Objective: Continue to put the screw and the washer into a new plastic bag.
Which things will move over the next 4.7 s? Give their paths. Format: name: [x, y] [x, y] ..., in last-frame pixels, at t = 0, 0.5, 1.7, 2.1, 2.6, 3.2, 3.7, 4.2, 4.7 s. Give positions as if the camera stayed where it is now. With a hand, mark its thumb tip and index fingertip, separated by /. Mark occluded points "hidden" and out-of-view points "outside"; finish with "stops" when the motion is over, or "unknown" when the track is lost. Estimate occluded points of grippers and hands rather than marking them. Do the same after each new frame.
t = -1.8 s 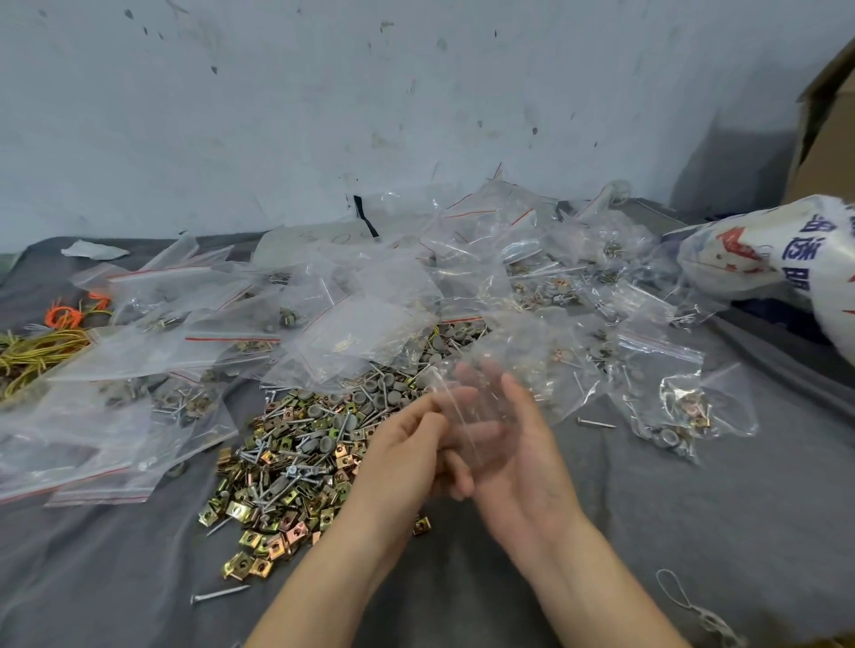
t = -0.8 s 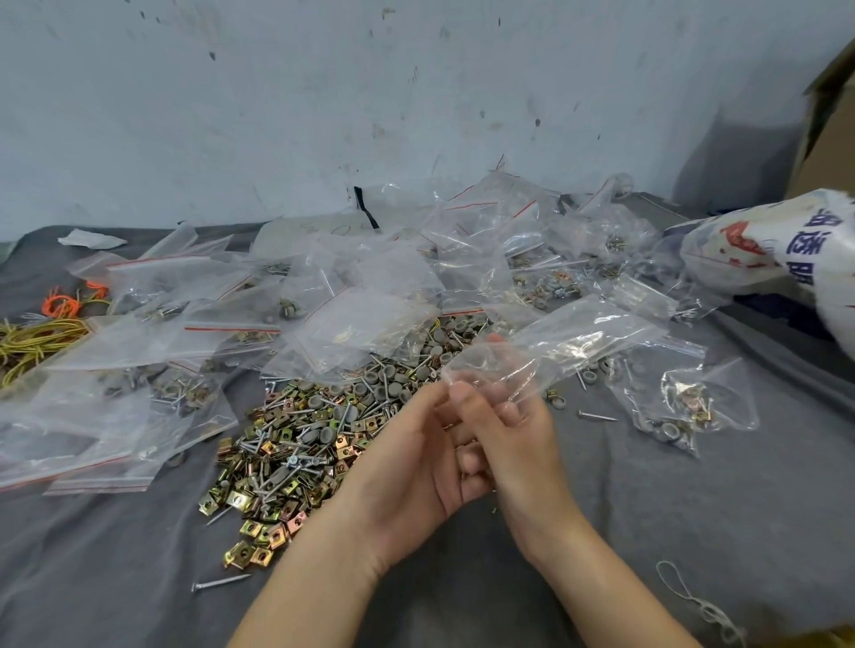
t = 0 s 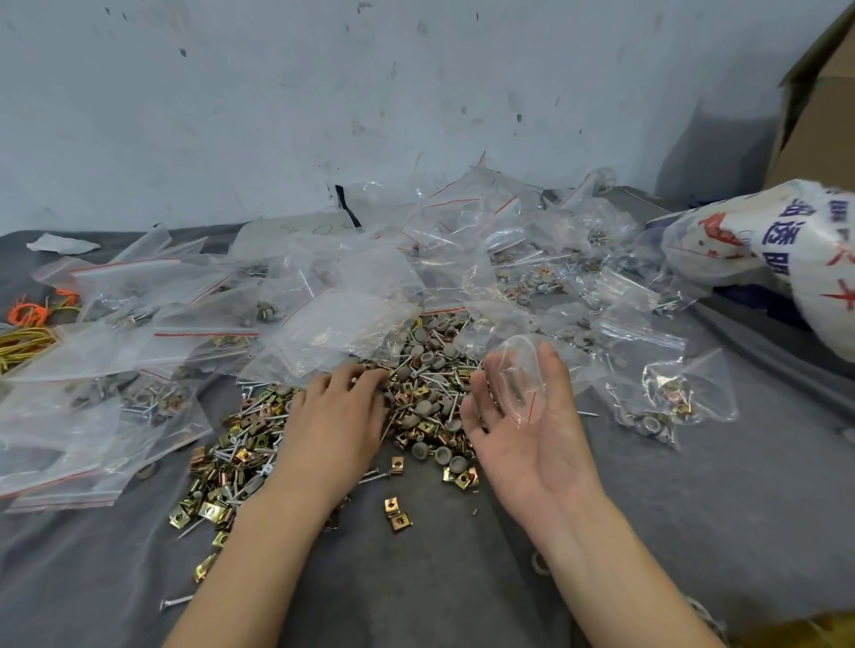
small clear zip bag: [518, 377] [519, 379] [490, 377] [536, 374] [505, 367] [500, 382] [497, 380] [511, 378] [510, 379]
left hand: [381, 391]/[383, 361] [381, 399]/[372, 385] [425, 352]/[431, 327] [351, 382]/[346, 354] [380, 406]/[370, 389] [427, 375]/[421, 368] [464, 369]/[479, 331] [370, 393]/[369, 367] [389, 393]/[384, 388]
right hand: [531, 341]/[495, 342] [534, 343]/[494, 345] [509, 342]/[463, 349] [566, 337]/[513, 335] [527, 333]/[479, 336] [517, 345]/[470, 352] [512, 345]/[469, 352] [529, 341]/[486, 350] [527, 343]/[483, 350]

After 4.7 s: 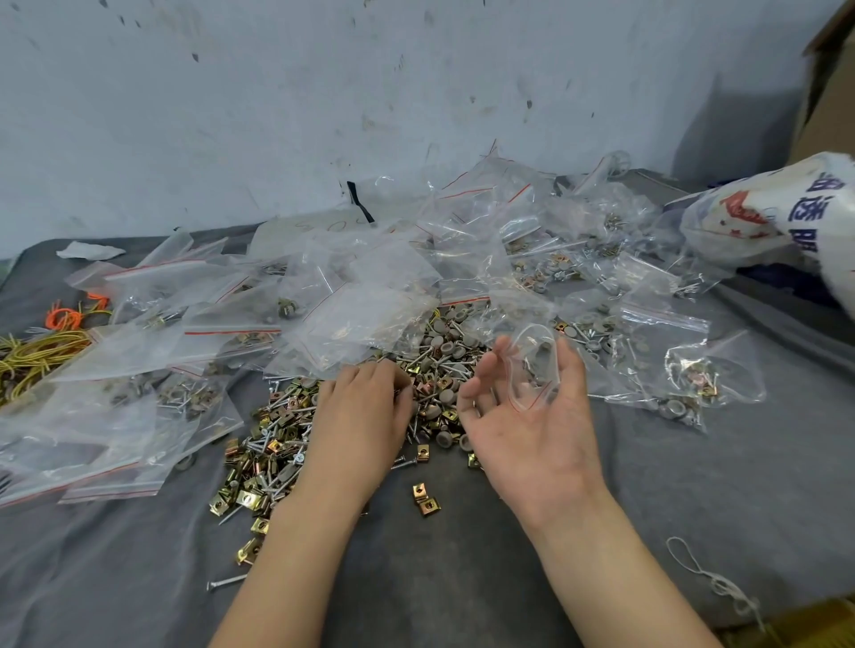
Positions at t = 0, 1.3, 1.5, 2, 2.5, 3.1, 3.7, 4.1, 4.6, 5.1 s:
small clear zip bag: [533, 365] [571, 352] [550, 357] [560, 353] [539, 370] [530, 372] [536, 368] [538, 367] stops
left hand: [412, 383]/[407, 378] [377, 360]/[368, 326] [369, 365]/[358, 334] [419, 408]/[424, 380] [421, 395]/[430, 388] [471, 346]/[509, 300] [367, 387]/[374, 361] [371, 392]/[366, 388] [388, 357]/[384, 359] [532, 378]/[539, 354]
right hand: [549, 329]/[505, 337] [598, 321]/[549, 317] [579, 320]/[531, 321] [580, 320]/[534, 323] [554, 333]/[510, 340] [545, 338]/[509, 344] [554, 336]/[507, 341] [554, 337]/[508, 342] [557, 335]/[508, 339] [549, 340]/[502, 349]

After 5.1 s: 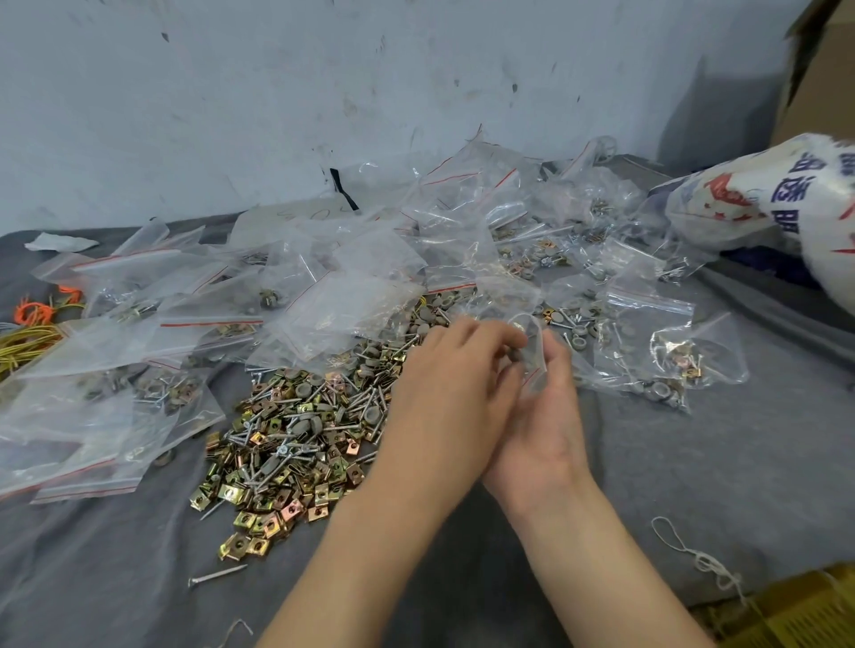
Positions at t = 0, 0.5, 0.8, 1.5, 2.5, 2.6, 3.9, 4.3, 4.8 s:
left hand: [517, 363]/[525, 339] [435, 328]/[447, 296] [372, 380]/[384, 366] [400, 379]/[386, 375] [505, 346]/[517, 310] [492, 339]/[504, 305] [362, 390]/[364, 390] [379, 341]/[377, 356] [515, 372]/[513, 363]

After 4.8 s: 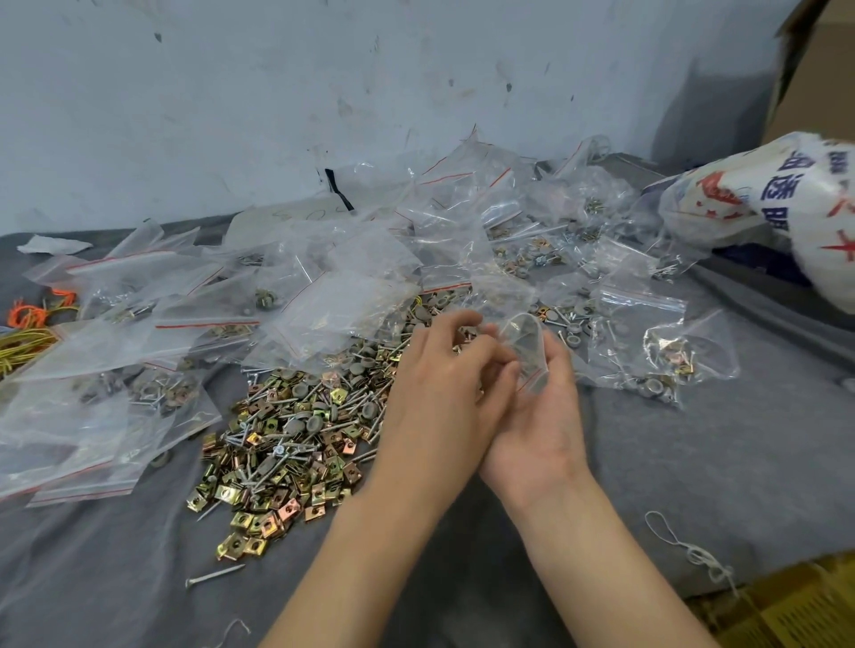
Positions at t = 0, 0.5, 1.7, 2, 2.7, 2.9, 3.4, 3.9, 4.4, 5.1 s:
left hand: [510, 370]/[507, 361] [414, 344]/[426, 335] [369, 426]/[368, 420] [421, 367]/[428, 365] [504, 364]/[519, 353] [453, 340]/[473, 328] [392, 405]/[388, 411] [400, 401]/[385, 400] [390, 374]/[383, 379] [517, 367]/[522, 356]

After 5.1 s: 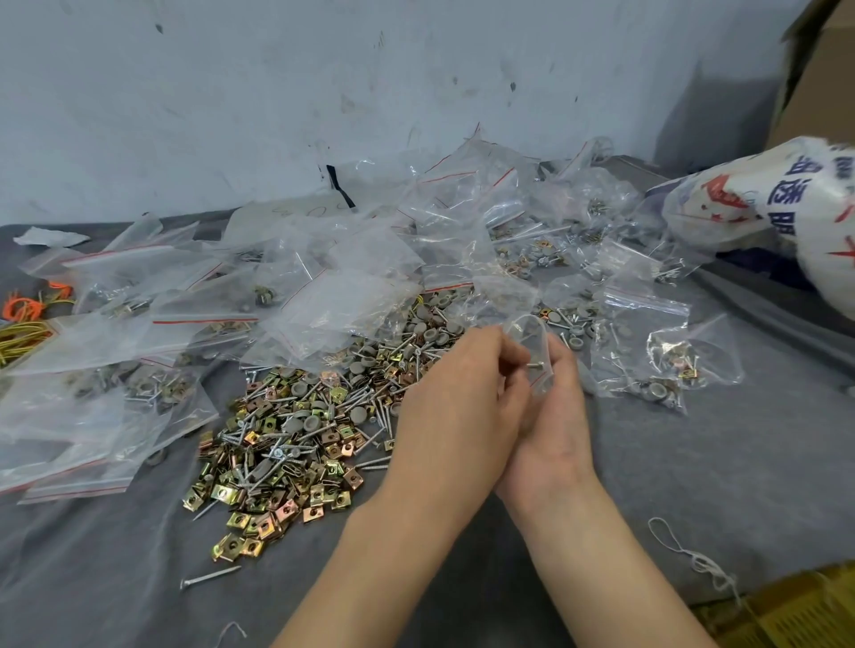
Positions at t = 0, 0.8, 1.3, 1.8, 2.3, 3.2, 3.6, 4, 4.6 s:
silver screw: hidden hidden hidden [396, 378] [523, 361] hidden hidden hidden hidden
left hand: [522, 370]/[527, 358] [355, 398]/[360, 391] [376, 421]/[373, 428] [403, 378]/[409, 378] [517, 363]/[518, 355] [378, 369]/[393, 368] [381, 414]/[361, 437] [367, 414]/[355, 434] [365, 436]/[380, 401]

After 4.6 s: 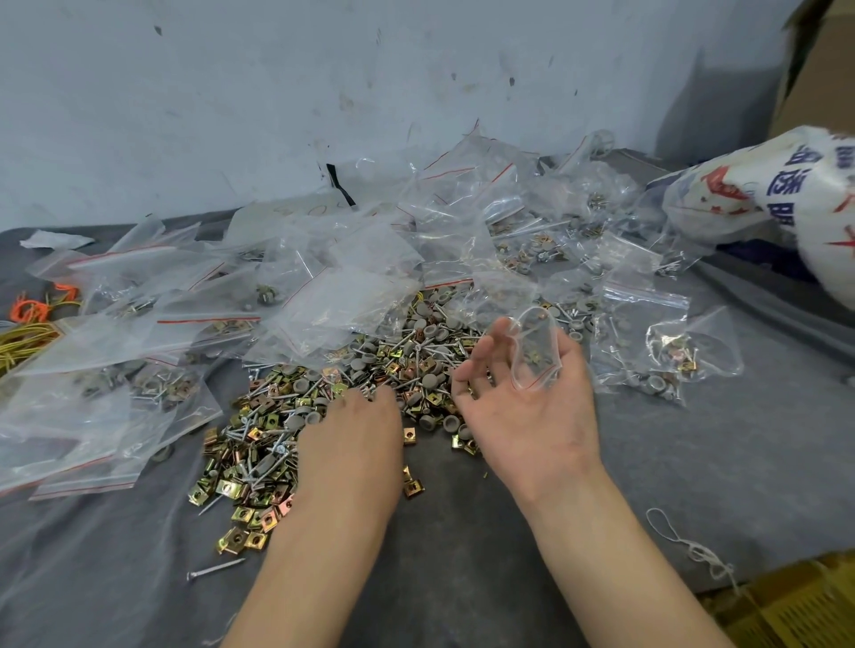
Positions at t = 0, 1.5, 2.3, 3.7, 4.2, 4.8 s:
left hand: [365, 430]/[380, 396] [423, 338]/[443, 325] [467, 343]/[499, 324] [391, 398]/[366, 397] [375, 395]/[372, 410] [393, 396]/[380, 409]

